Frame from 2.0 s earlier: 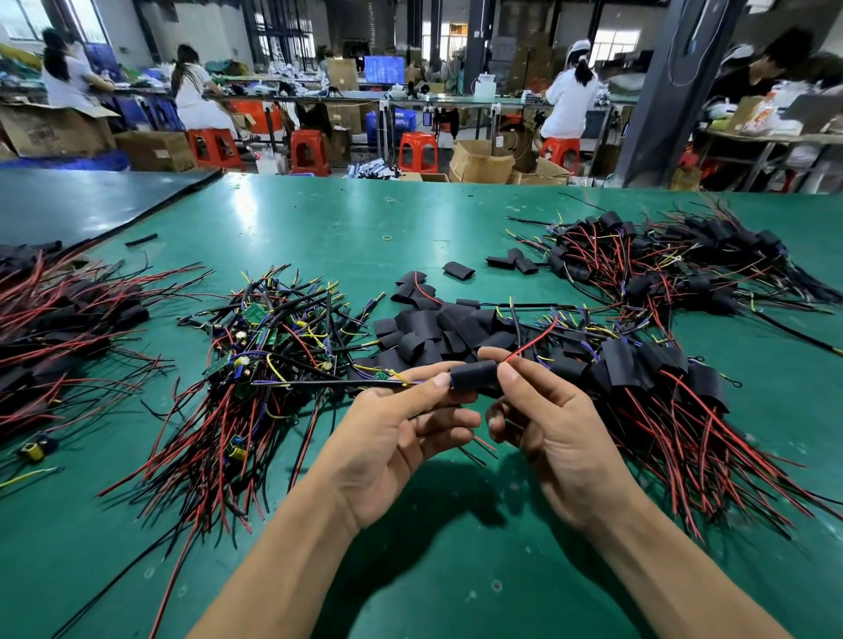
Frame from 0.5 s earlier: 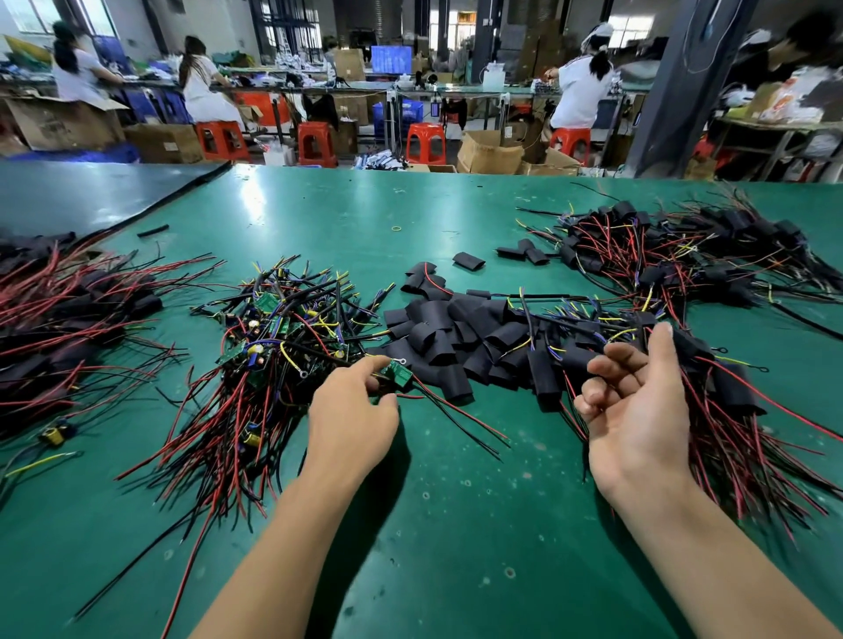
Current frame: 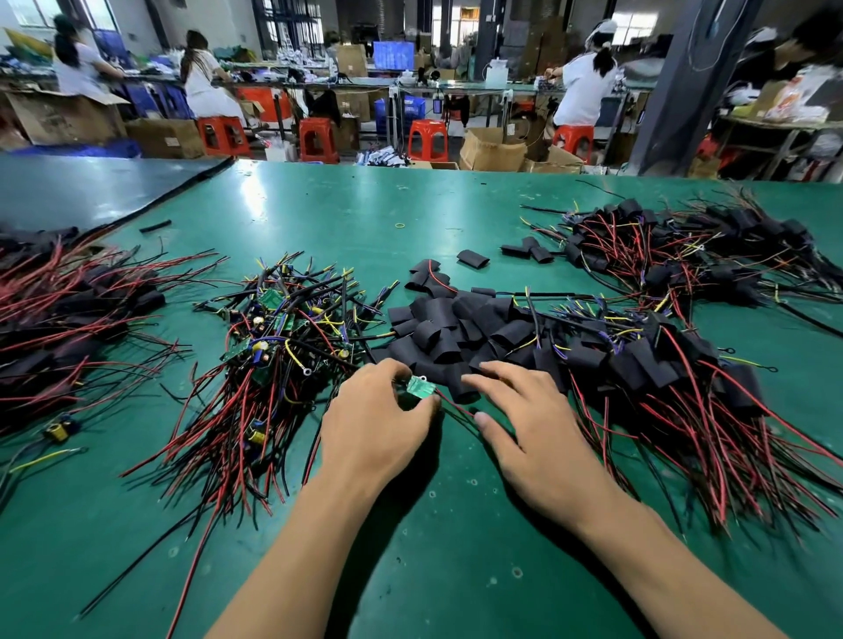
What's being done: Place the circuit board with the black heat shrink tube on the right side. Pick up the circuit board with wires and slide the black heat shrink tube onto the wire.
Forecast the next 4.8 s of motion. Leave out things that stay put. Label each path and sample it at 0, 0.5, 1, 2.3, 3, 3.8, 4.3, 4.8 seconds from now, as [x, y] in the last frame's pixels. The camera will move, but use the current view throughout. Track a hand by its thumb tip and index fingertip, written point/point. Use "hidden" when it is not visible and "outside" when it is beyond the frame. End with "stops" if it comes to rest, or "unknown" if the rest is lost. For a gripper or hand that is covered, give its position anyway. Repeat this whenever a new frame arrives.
green circuit board with wires: [420, 387] [361, 312] [387, 319] [323, 338] [344, 341] [475, 360] [436, 341] [354, 312]
black heat shrink tube: [462, 382] [463, 381] [486, 414] [529, 354] [511, 369] [511, 360] [544, 346] [546, 358]
left hand: [436, 386]/[411, 367] [358, 310]/[355, 288] [365, 310]/[401, 319] [361, 335]/[335, 327] [386, 343]/[365, 331] [458, 360]/[476, 351] [424, 339]/[437, 331] [344, 311]/[353, 314]
right hand: [476, 404]/[465, 376] [444, 453]/[447, 378] [469, 427]/[479, 409] [532, 351]/[520, 350] [516, 364]/[510, 376] [521, 363]/[500, 347] [552, 342]/[541, 348] [543, 354]/[541, 365]

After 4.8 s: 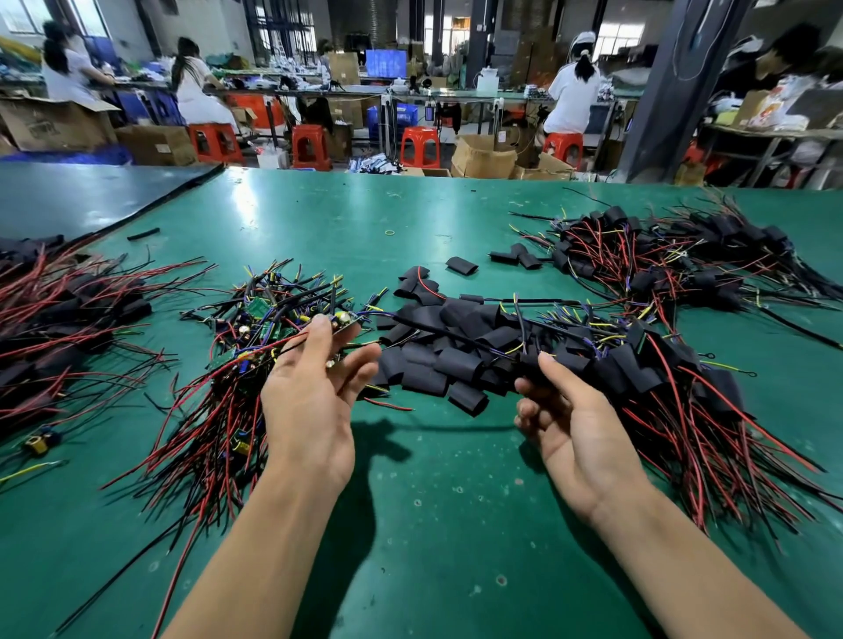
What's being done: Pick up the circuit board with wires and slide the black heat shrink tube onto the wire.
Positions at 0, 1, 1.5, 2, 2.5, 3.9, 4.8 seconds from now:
green circuit board with wires: [340, 320] [485, 366] [416, 352] [362, 337] [373, 341] [389, 345] [449, 353]
black heat shrink tube: [532, 365] [519, 404] [530, 373] [551, 351] [529, 351] [524, 353] [532, 352]
left hand: [329, 319]/[339, 322] [476, 367]/[485, 388] [419, 347]/[417, 338] [360, 333]/[356, 338] [372, 331]/[365, 340] [386, 336]/[384, 343] [442, 361]/[450, 356]
right hand: [528, 360]/[526, 371] [489, 401]/[486, 363] [529, 358]/[514, 350] [550, 344]/[537, 341] [541, 344]/[512, 350] [536, 347]/[511, 350] [532, 356]/[516, 336]

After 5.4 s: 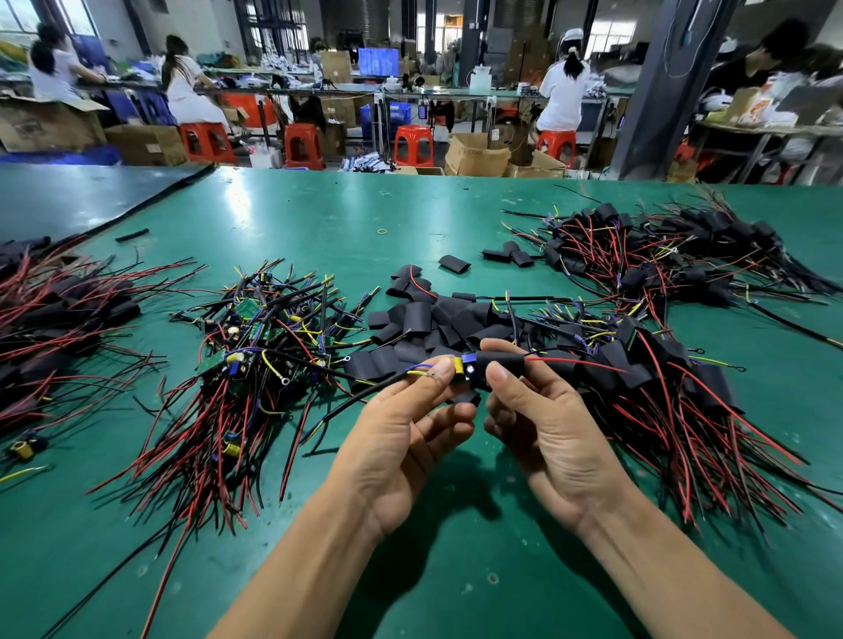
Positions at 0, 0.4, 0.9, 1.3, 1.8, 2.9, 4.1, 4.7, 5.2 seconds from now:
green circuit board with wires: [466, 368] [467, 373] [469, 373] [466, 365] [472, 369] [462, 375] [474, 369] [463, 369] [534, 335]
black heat shrink tube: [499, 368] [493, 370] [484, 373] [483, 363] [484, 368] [471, 377] [478, 369] [464, 369] [534, 335]
left hand: [460, 368]/[465, 366] [458, 367]/[467, 375] [459, 367]/[465, 378] [448, 363]/[457, 364] [457, 367]/[475, 366] [451, 352]/[483, 380] [459, 372]/[459, 371] [452, 365]/[453, 368] [470, 387]/[470, 389]
right hand: [487, 379]/[475, 345] [483, 385]/[468, 351] [463, 389]/[459, 355] [509, 352]/[472, 336] [506, 347]/[467, 342] [488, 365]/[471, 396] [506, 357]/[472, 348] [487, 367]/[461, 358] [554, 335]/[531, 331]

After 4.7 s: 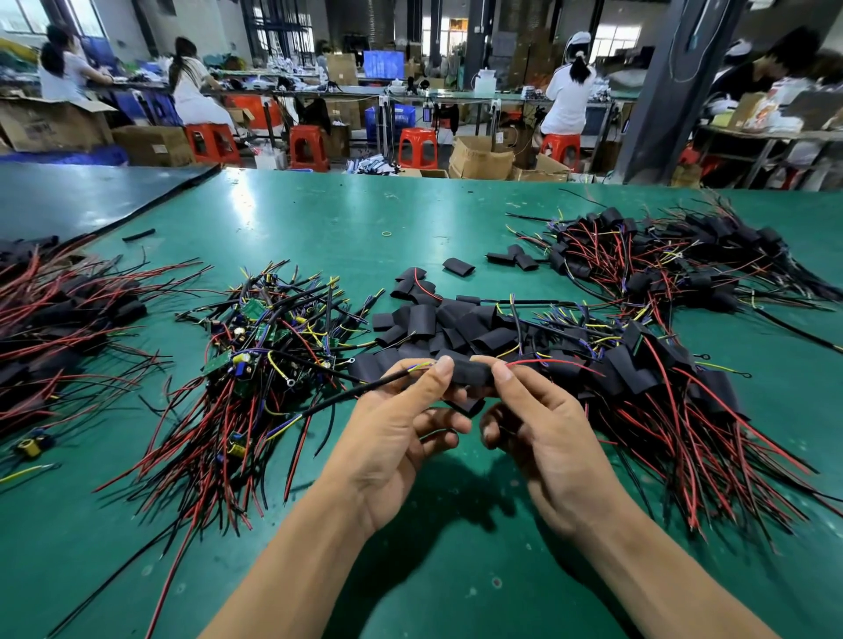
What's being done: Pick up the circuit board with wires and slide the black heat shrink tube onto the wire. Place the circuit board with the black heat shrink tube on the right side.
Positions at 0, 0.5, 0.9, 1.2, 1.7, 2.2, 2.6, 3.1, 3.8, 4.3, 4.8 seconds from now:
green circuit board with wires: [469, 373] [540, 339] [600, 343] stops
black heat shrink tube: [470, 373] [540, 339] [600, 343] stops
green circuit board with wires: hidden hidden hidden hidden hidden [356, 386] [421, 425] [422, 418] [390, 355] [341, 352] [341, 353]
black heat shrink tube: [469, 403] [469, 403] [469, 403] [469, 403] [469, 403] [457, 400] [475, 421] [451, 443] [504, 376] [521, 370] [515, 370]
left hand: [459, 369]/[459, 372] [476, 391]/[475, 393] [393, 390]/[385, 383] [348, 383]/[338, 382] [347, 387]/[350, 388] [363, 399]/[362, 369] [412, 411]/[420, 407] [432, 408]/[420, 408] [406, 359]/[383, 350] [353, 351]/[351, 351] [354, 351]/[353, 353]
right hand: [493, 371]/[466, 362] [561, 340]/[537, 335] [628, 343]/[580, 355] [564, 341]/[525, 370] [480, 407]/[477, 399] [458, 436]/[452, 403] [464, 435]/[473, 403] [442, 458]/[441, 418] [494, 392]/[499, 363] [514, 385]/[526, 348] [508, 383]/[530, 344]

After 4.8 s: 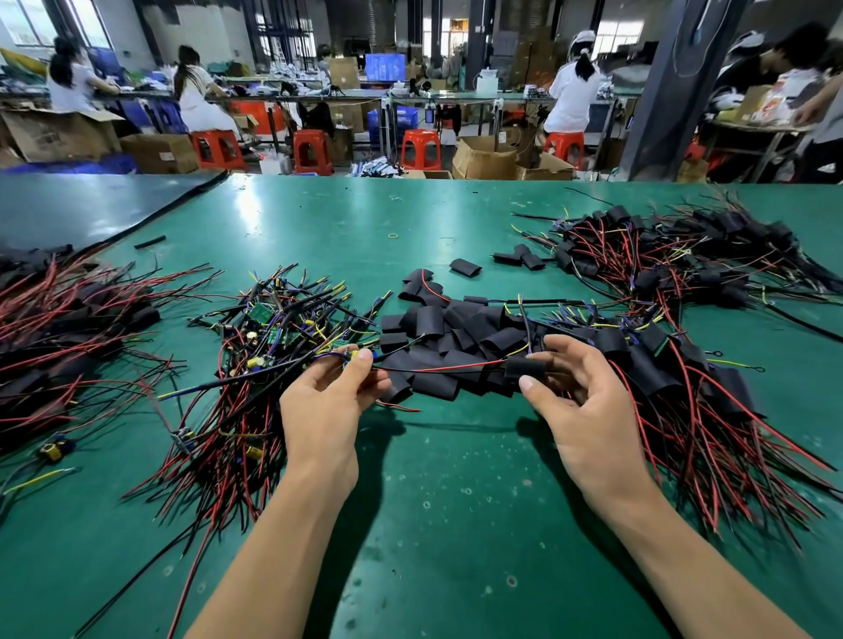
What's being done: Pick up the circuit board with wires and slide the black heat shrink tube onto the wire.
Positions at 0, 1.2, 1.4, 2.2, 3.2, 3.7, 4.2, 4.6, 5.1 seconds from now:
green circuit board with wires: [353, 354] [466, 369] [463, 370] [469, 374] [484, 380] [484, 373] [486, 375] [484, 372] [486, 379]
black heat shrink tube: [526, 369] [504, 367] [500, 372] [497, 369] [505, 379] [494, 372] [492, 375] [486, 372] [487, 379]
left hand: [366, 353]/[364, 355] [453, 369]/[463, 372] [450, 369]/[460, 365] [461, 374]/[475, 373] [479, 379]/[484, 385] [483, 376]/[500, 371] [470, 371]/[497, 373] [473, 373]/[488, 372] [483, 399]/[478, 370]
right hand: [519, 382]/[541, 343] [514, 384]/[531, 338] [510, 388]/[527, 336] [511, 387]/[510, 345] [491, 394]/[493, 372] [501, 380]/[482, 337] [520, 358]/[477, 350] [507, 360]/[468, 348] [509, 369]/[483, 357]

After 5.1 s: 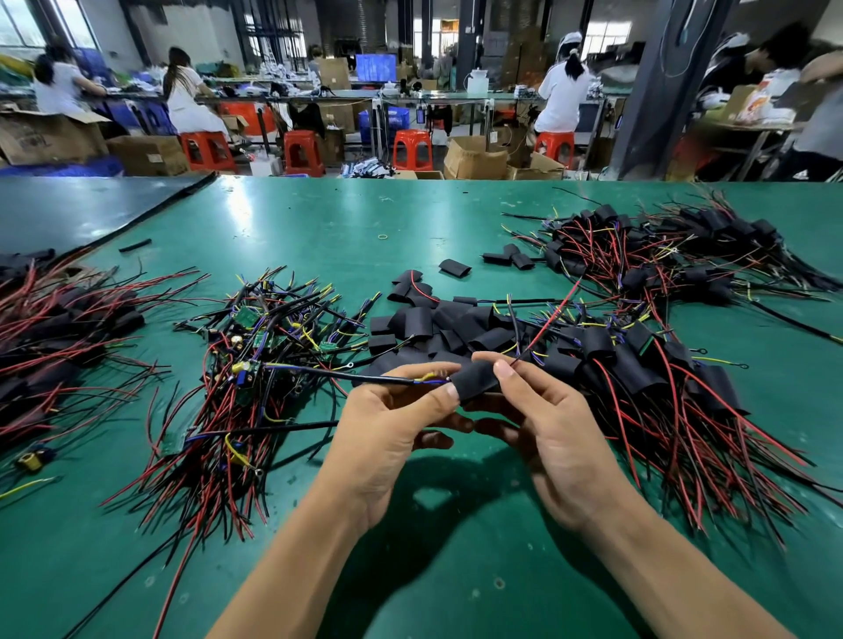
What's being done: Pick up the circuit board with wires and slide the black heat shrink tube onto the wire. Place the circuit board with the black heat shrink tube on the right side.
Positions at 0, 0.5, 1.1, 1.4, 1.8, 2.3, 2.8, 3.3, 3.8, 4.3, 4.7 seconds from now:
green circuit board with wires: [472, 381] [464, 386] [457, 392] [456, 397] [457, 390] [455, 389] [462, 396] [597, 341] stops
black heat shrink tube: [473, 381] [465, 386] [457, 392] [456, 397] [457, 390] [455, 389] [462, 396] [597, 341] stops
green circuit board with wires: [171, 444] [171, 444] [171, 444] [171, 444] [171, 444] [171, 444] [171, 444] [171, 444] [171, 444] [191, 436] [202, 446]
left hand: [468, 401]/[463, 372] [461, 398]/[454, 388] [442, 385]/[448, 383] [445, 388]/[453, 386] [452, 384]/[458, 373] [446, 391]/[442, 381] [454, 382]/[456, 383] [386, 381]/[392, 373] [363, 393]/[363, 401] [411, 409]/[389, 430] [476, 437]/[458, 461]
right hand: [494, 370]/[469, 358] [483, 385]/[462, 362] [471, 399]/[466, 386] [461, 403]/[465, 395] [470, 397]/[474, 385] [477, 391]/[467, 376] [476, 386]/[476, 404] [605, 327]/[583, 356] [481, 400]/[486, 406] [456, 439]/[455, 408] [484, 467]/[434, 425]

